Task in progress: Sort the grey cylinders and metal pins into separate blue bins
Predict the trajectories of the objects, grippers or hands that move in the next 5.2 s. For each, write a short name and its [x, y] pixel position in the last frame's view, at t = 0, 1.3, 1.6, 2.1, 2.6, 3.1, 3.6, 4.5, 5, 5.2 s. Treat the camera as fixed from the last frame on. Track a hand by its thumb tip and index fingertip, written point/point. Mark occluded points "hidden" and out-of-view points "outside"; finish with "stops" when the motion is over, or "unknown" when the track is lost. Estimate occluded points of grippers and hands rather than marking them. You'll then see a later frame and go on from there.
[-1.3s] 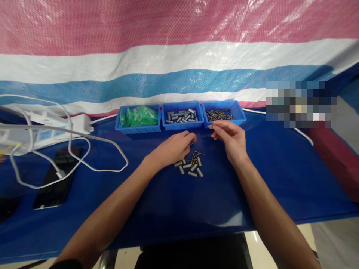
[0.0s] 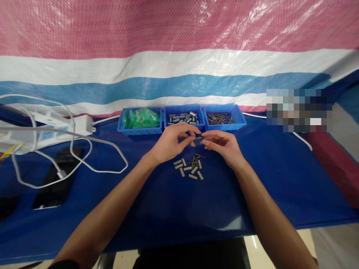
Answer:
metal pin: [201, 156] [201, 156] [201, 156] [199, 155] [198, 146] [197, 143] [200, 139] hidden hidden hidden
left hand: [192, 139]/[199, 135] [192, 154]/[198, 156] [192, 153]/[194, 156] [196, 154]/[195, 156] [193, 147]/[193, 150] [193, 145]/[193, 146] [198, 142]/[195, 143] [193, 154]/[194, 156] [190, 160]/[197, 160] [191, 154]/[198, 154]
right hand: [203, 143]/[202, 136] [221, 127]/[224, 120] [220, 128]/[221, 123] [217, 130]/[218, 124] [210, 133]/[208, 130] [200, 143]/[199, 141] [202, 139]/[203, 141] [222, 124]/[224, 118] [214, 131]/[212, 128] [211, 132]/[210, 130]

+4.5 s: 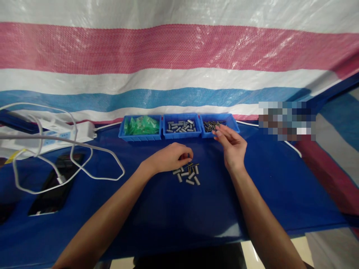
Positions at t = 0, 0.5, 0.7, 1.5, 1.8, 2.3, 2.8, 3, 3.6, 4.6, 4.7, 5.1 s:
metal pin: hidden hidden [192, 160] [195, 146] [194, 148] [200, 138] hidden hidden hidden hidden hidden hidden
metal pin: hidden hidden hidden hidden hidden hidden hidden [189, 160] [197, 150] [194, 149] [194, 148] hidden
left hand: [190, 160]/[192, 162] [188, 166]/[194, 166] [188, 160]/[195, 160] [197, 145]/[192, 146] [196, 144]/[192, 145] [190, 152]/[188, 154] [184, 163]/[188, 163] [183, 164]/[190, 163] [196, 154]/[196, 149] [194, 149]/[192, 147] [194, 148]/[192, 147] [194, 164]/[197, 163]
right hand: [217, 132]/[219, 126] [210, 138]/[208, 135] [208, 140]/[206, 137] [202, 147]/[200, 142] [199, 150]/[198, 146] [205, 142]/[205, 137] [209, 139]/[209, 133] [208, 141]/[207, 136] [199, 147]/[197, 146] [197, 150]/[197, 148] [197, 150]/[197, 147] [215, 137]/[220, 127]

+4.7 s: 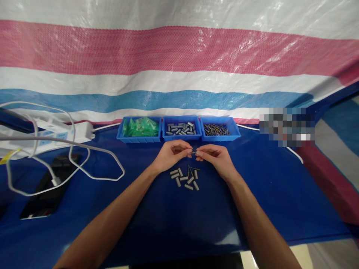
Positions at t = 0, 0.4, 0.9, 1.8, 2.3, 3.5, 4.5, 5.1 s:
metal pin: hidden hidden [196, 166] [195, 149] [193, 152] hidden hidden hidden
metal pin: hidden hidden hidden [190, 170] [190, 170] [191, 170] [192, 149] [192, 152]
left hand: [194, 152]/[192, 150] [193, 168]/[197, 167] [193, 164]/[192, 168] [193, 153]/[190, 148] [193, 156]/[189, 146] [191, 171]/[194, 171] [191, 151]/[188, 146] [192, 154]/[189, 149]
right hand: [197, 153]/[197, 151] [216, 142]/[221, 131] [214, 143]/[214, 137] [201, 147]/[196, 147] [197, 154]/[196, 151] [214, 142]/[216, 135] [195, 156]/[194, 149] [194, 157]/[193, 151]

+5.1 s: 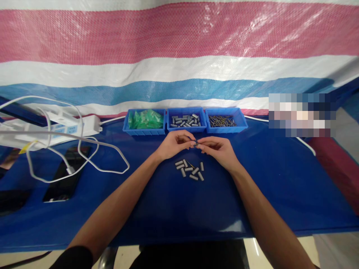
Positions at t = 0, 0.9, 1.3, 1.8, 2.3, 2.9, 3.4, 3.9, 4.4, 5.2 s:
metal pin: [191, 165] [191, 165] [191, 165] [194, 154] [199, 144] [196, 145] hidden hidden hidden hidden
grey cylinder: [202, 166] [202, 166] [202, 166] [202, 166] [202, 166] [202, 166] [202, 166] [202, 155] [202, 146] hidden
left hand: [197, 145]/[194, 141] [196, 160]/[198, 159] [194, 164]/[200, 162] [193, 154]/[194, 157] [198, 147]/[196, 140] [197, 144]/[196, 140] [202, 160]/[204, 150] [202, 162]/[204, 162] [200, 157]/[206, 146] [181, 149]/[191, 147]
right hand: [198, 148]/[198, 143] [217, 133]/[219, 125] [214, 134]/[214, 129] [213, 135]/[212, 130] [202, 143]/[200, 141] [199, 147]/[198, 144] [219, 133]/[221, 124] [222, 132]/[221, 126] [224, 132]/[222, 128] [203, 145]/[201, 144]

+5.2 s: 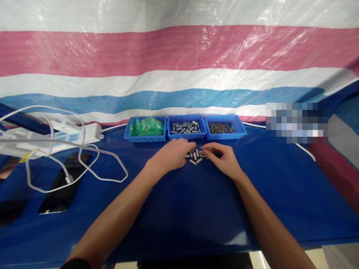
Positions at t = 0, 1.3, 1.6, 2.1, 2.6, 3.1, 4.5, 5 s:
grey cylinder: hidden [198, 149] [199, 148] [184, 128] hidden hidden hidden hidden
grey cylinder: [181, 174] [181, 174] [181, 174] [181, 174] [185, 154] [191, 147] hidden hidden
left hand: [182, 156]/[192, 154] [198, 148]/[198, 145] [200, 149]/[200, 147] [187, 131]/[188, 129] [186, 158]/[188, 156] [191, 152]/[195, 151] [186, 132]/[189, 130] [188, 156]/[193, 158]
right hand: [204, 151]/[201, 150] [201, 153]/[201, 146] [200, 152]/[201, 147] [207, 149]/[204, 147] [206, 151]/[202, 151] [208, 147]/[205, 145] stops

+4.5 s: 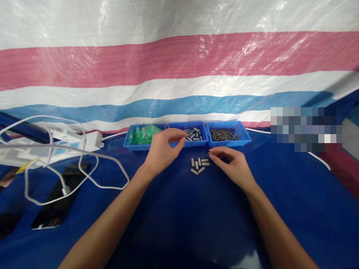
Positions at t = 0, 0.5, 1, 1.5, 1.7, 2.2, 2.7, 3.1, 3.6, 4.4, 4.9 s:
grey cylinder: [192, 162] [190, 163] [193, 159] [196, 154] [199, 152] [201, 155] [198, 150] [188, 137] hidden hidden hidden
grey cylinder: [194, 172] [194, 172] [194, 172] [194, 172] [194, 172] [194, 172] [194, 172] [194, 172] [195, 171] [195, 164] [200, 156]
left hand: [186, 140]/[189, 138] [189, 165]/[194, 167] [187, 164]/[191, 164] [203, 160]/[201, 155] [202, 156]/[204, 150] [207, 158]/[202, 160] [201, 152]/[201, 150] [190, 139]/[190, 138] [197, 172]/[201, 173] [195, 165]/[201, 167] [201, 159]/[201, 154]
right hand: [210, 156]/[209, 153] [211, 158]/[209, 155] [212, 158]/[209, 155] [209, 159]/[207, 154] [206, 162]/[206, 153] [204, 164]/[203, 158] [205, 159]/[205, 155] [207, 156]/[207, 154] [212, 152]/[213, 150] [211, 153]/[212, 150] [204, 165]/[204, 156]

